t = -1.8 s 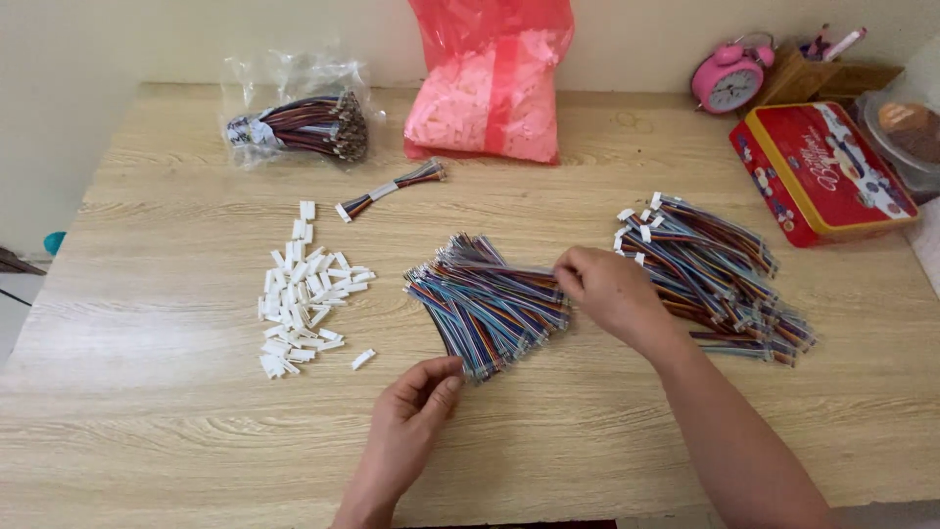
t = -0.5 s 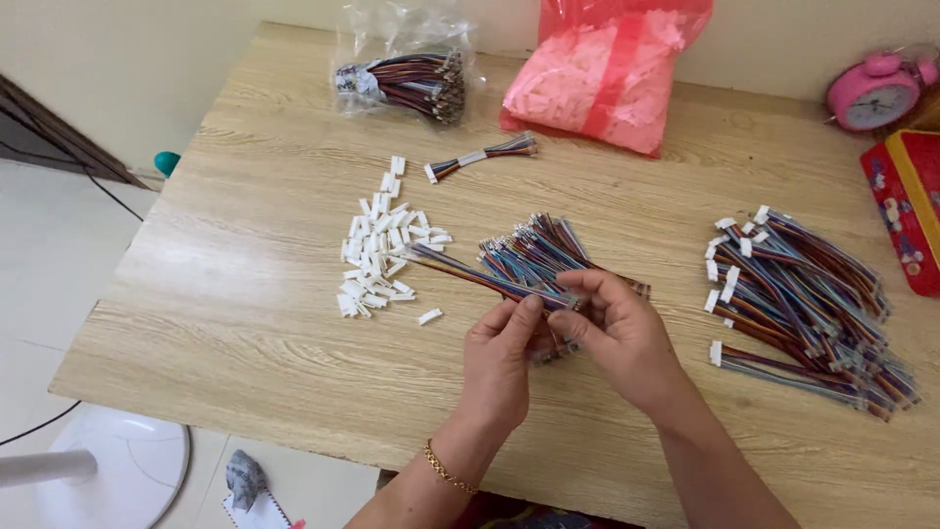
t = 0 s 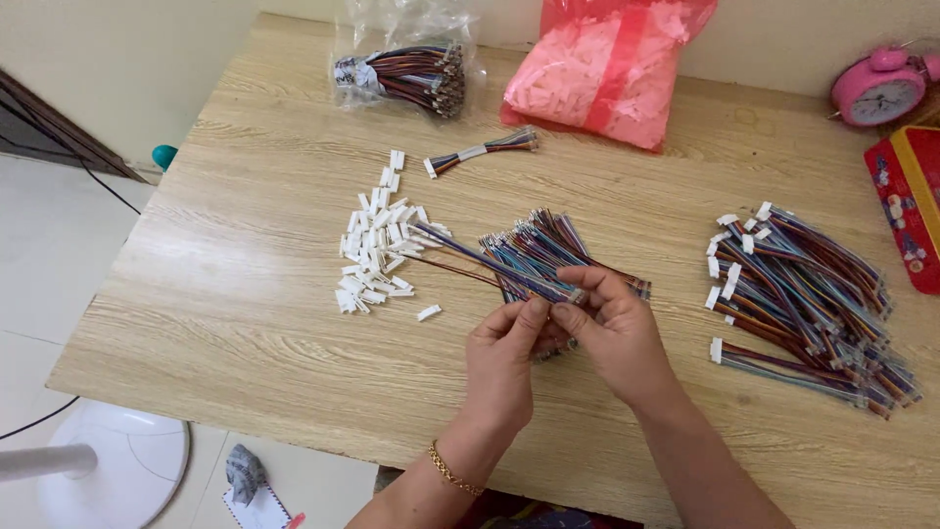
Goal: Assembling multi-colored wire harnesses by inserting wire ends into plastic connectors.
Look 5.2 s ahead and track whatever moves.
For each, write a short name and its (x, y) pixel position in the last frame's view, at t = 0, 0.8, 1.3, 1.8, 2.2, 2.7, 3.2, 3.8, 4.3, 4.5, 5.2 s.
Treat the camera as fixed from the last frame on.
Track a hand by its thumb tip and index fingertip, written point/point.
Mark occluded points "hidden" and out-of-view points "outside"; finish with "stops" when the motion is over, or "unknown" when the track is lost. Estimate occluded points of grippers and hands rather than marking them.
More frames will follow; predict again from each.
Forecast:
small bundle of multi-colored wires: (498, 269) (502, 270) (515, 268) (496, 269) (496, 272) (537, 288) (546, 291) (539, 307) (528, 302) (529, 302) (535, 311)
left hand: (537, 302)/(549, 308) (504, 288)/(512, 296) (417, 256)/(432, 252) (535, 298)/(550, 299) (527, 295)/(541, 300) (462, 274)/(475, 270) (462, 278)/(476, 277) (510, 294)/(519, 300) (518, 304)/(523, 296) (519, 306)/(524, 297) (521, 314)/(530, 300)
right hand: (558, 306)/(557, 277) (565, 307)/(565, 276) (570, 305)/(570, 273) (553, 307)/(552, 275) (553, 310)/(555, 278) (597, 317)/(602, 286) (599, 317)/(601, 290) (538, 317)/(536, 292) (533, 316)/(523, 314) (533, 316)/(525, 317) (540, 321)/(534, 326)

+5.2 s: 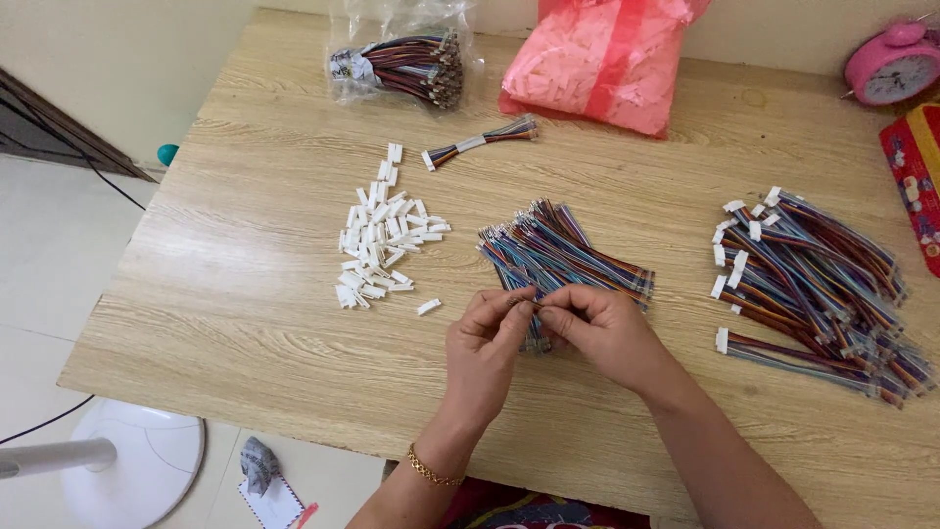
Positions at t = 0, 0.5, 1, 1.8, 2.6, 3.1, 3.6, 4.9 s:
small bundle of multi-colored wires: (539, 304) (538, 302) (538, 302) (532, 305) (536, 305) (531, 308) (543, 314) (560, 322)
white plastic connector: (427, 306) (427, 306) (427, 306) (427, 306) (427, 306) (427, 306) (448, 310) hidden
left hand: (523, 307)/(533, 293) (526, 308)/(534, 297) (525, 307)/(531, 298) (519, 308)/(523, 307) (523, 311)/(532, 300) (517, 308)/(526, 308) (447, 316)/(438, 305) (500, 311)/(508, 318)
right hand: (545, 314)/(539, 319) (543, 317)/(535, 313) (539, 310)/(532, 315) (536, 317)/(530, 314) (539, 317)/(534, 311) (537, 316)/(530, 320) (525, 313)/(527, 316) (523, 318)/(527, 314)

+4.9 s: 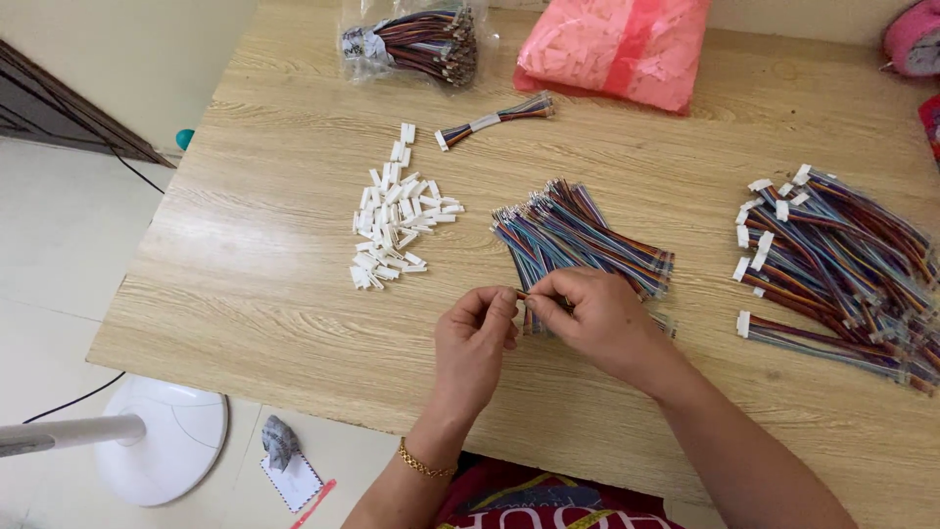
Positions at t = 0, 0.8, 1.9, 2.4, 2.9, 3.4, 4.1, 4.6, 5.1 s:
small bundle of multi-colored wires: (570, 306) (577, 310) (581, 314) (583, 313) (583, 313) (582, 319) (601, 351) (582, 351) (564, 301)
white plastic connector: hidden (510, 296) (511, 297) (510, 296) (508, 294) (513, 299) (511, 339) hidden hidden
left hand: (508, 294)/(518, 302) (500, 297)/(511, 276) (500, 299)/(513, 281) (503, 302)/(510, 281) (502, 300)/(508, 279) (506, 302)/(513, 281) (509, 329)/(512, 306) (525, 340)/(537, 334) (520, 292)/(527, 287)
right hand: (531, 302)/(536, 297) (538, 309)/(545, 312) (540, 317)/(551, 317) (543, 316)/(551, 316) (542, 313)/(547, 315) (544, 322)/(545, 319) (567, 356)/(572, 359) (543, 351)/(544, 352) (540, 299)/(538, 300)

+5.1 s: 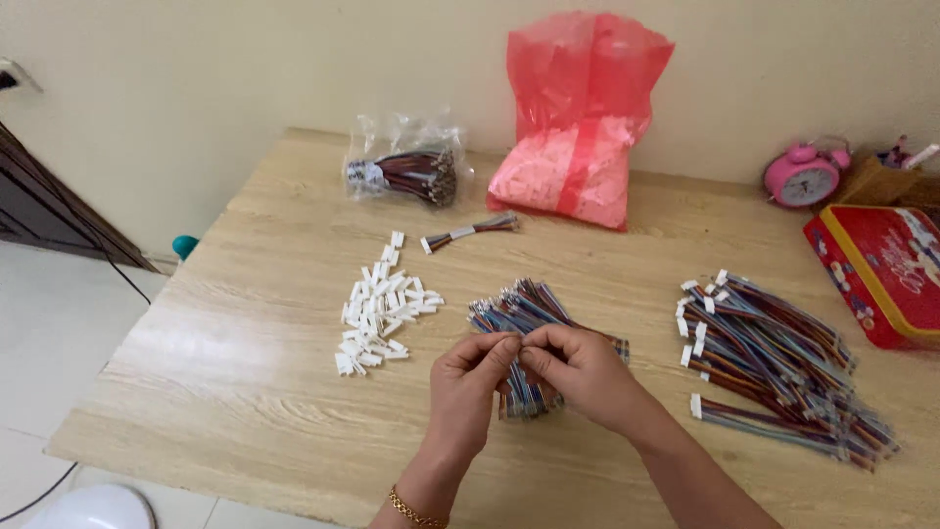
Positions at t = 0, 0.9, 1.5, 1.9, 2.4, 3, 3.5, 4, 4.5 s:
small bundle of multi-colored wires: (546, 354) (528, 319) (528, 318) (529, 318) (528, 319) stops
left hand: (509, 344)/(515, 342) (505, 314)/(518, 313) (505, 317)/(515, 311) (509, 322)/(518, 312) (507, 318)/(516, 315) (504, 318)/(513, 315) (496, 316)/(506, 314) (501, 318)/(510, 316) (488, 314)/(511, 314)
right hand: (526, 353)/(524, 356) (530, 320)/(523, 318) (528, 321)/(524, 323) (529, 319)/(524, 326) (524, 324)/(517, 326) stops

